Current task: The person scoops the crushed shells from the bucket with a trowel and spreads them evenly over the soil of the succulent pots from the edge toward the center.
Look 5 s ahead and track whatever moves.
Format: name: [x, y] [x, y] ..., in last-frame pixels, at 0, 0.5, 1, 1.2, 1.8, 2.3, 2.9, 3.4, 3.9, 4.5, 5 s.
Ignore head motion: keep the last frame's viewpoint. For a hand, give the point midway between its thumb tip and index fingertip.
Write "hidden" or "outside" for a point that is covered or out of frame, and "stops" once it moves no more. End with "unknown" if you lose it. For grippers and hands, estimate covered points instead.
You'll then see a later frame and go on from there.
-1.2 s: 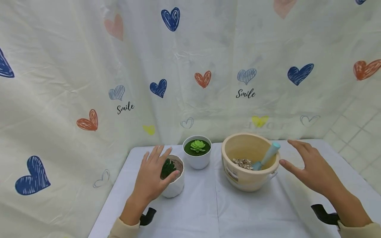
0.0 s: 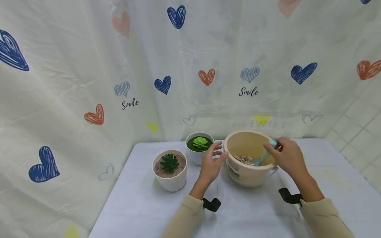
light blue trowel: [264, 155] [260, 155] [262, 155] [262, 156] [261, 155] [258, 155] [255, 154] [255, 153] [255, 152] [260, 146] [263, 144]
right hand: [273, 146] [267, 148] [270, 149] [270, 149] [270, 147] [267, 148] [266, 143] [268, 140] [273, 138] [284, 136] [289, 136]

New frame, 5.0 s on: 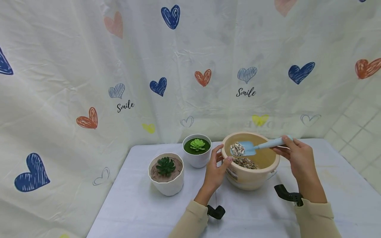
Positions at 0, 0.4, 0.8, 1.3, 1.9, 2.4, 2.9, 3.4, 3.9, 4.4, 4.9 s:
light blue trowel: [261, 146] [261, 146] [262, 146] [263, 143] [261, 142] [238, 145] [219, 145] [204, 145] [198, 147] [198, 150] [196, 149]
left hand: [232, 151] [232, 151] [233, 151] [232, 151] [225, 156] [186, 153] [165, 156] [163, 166] [164, 169] stops
right hand: [288, 137] [288, 137] [289, 137] [292, 136] [290, 134] [267, 135] [242, 133] [225, 132] [218, 132] [216, 134] [213, 133]

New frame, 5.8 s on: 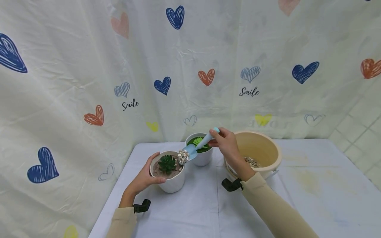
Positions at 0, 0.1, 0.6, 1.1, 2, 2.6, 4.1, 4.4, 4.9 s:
left hand: [167, 167] [167, 166] [166, 166] [165, 165] [165, 166] [165, 166] [162, 165] [162, 164] [160, 163]

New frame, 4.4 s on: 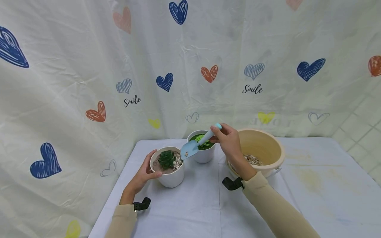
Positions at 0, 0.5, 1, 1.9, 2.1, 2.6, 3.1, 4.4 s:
light blue trowel: [200, 143] [197, 141] [197, 142] [209, 137] [221, 135] [256, 134] [269, 139] [254, 146]
left hand: [164, 161] [161, 160] [161, 160] [162, 162] [160, 161] [157, 159] [183, 147] [238, 148]
right hand: [216, 127] [212, 127] [210, 129] [229, 125] [243, 123] [283, 125] [290, 130] [262, 136]

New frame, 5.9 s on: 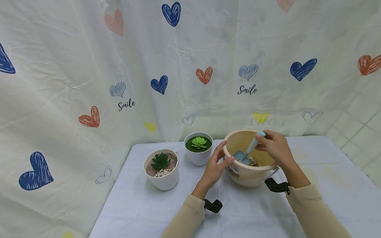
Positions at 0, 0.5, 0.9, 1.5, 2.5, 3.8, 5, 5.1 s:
light blue trowel: [249, 149] [250, 148] [255, 147] [260, 145] [261, 143] [217, 140] [194, 148] [194, 149]
right hand: [261, 134] [266, 131] [274, 131] [286, 132] [289, 131] [240, 126] [209, 133] [209, 133]

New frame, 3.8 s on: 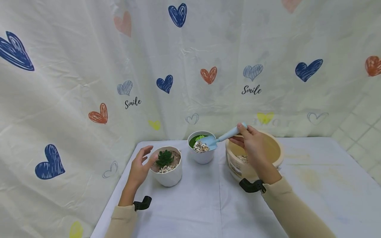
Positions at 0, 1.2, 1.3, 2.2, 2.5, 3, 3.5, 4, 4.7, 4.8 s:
light blue trowel: [220, 139] [197, 146] stops
left hand: [160, 151] [165, 162] stops
right hand: [242, 126] [212, 131] stops

